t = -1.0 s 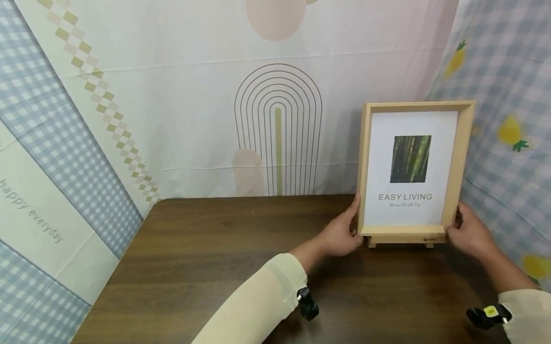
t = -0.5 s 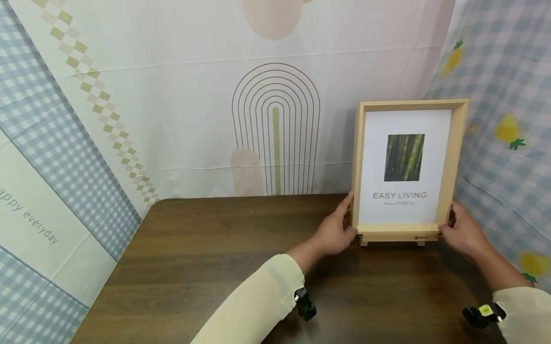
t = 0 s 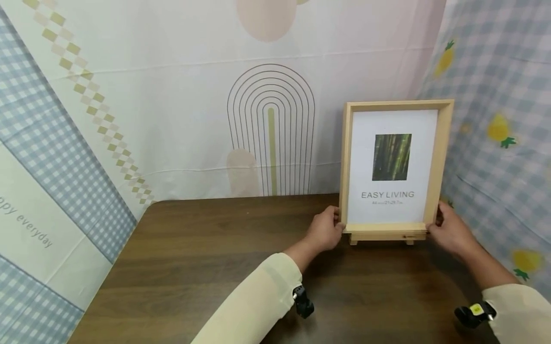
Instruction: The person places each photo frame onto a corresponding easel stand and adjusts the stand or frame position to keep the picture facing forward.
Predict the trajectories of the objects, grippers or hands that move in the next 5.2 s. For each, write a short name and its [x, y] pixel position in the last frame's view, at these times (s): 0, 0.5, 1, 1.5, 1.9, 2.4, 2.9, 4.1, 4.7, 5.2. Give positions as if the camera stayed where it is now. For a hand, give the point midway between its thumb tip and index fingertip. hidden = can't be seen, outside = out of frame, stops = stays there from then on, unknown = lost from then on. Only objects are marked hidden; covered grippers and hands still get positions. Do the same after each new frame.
wooden photo frame with bamboo picture: [393, 168] [392, 168] [387, 168] [383, 168] [380, 169] [375, 168] [368, 169] [354, 170] [346, 170] [340, 170]
small wooden easel stand: [387, 236] [387, 236] [381, 237] [378, 237] [375, 238] [370, 238] [365, 239] [351, 240] [346, 240] [339, 241]
left hand: [344, 217] [344, 219] [339, 220] [335, 221] [332, 221] [328, 222] [323, 222] [309, 223] [303, 224] [296, 225]
right hand: [430, 211] [430, 213] [424, 214] [421, 214] [417, 215] [412, 216] [406, 215] [392, 215] [386, 215] [380, 215]

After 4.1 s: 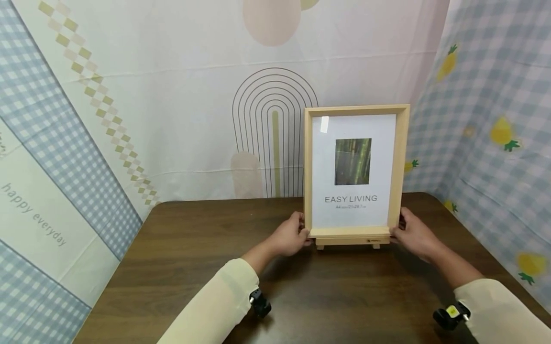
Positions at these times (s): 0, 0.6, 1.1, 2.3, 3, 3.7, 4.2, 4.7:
wooden photo frame with bamboo picture: [354, 172] [347, 172] [341, 172] [327, 173] [321, 173] [313, 174] [307, 174] [300, 176]
small wooden easel stand: [351, 241] [346, 241] [339, 242] [328, 242] [322, 243] [314, 244] [308, 244] [301, 245]
left hand: [310, 224] [304, 225] [297, 226] [285, 226] [279, 226] [272, 226] [266, 227] [260, 229]
right hand: [392, 217] [386, 217] [380, 217] [367, 218] [362, 218] [353, 219] [347, 220] [341, 220]

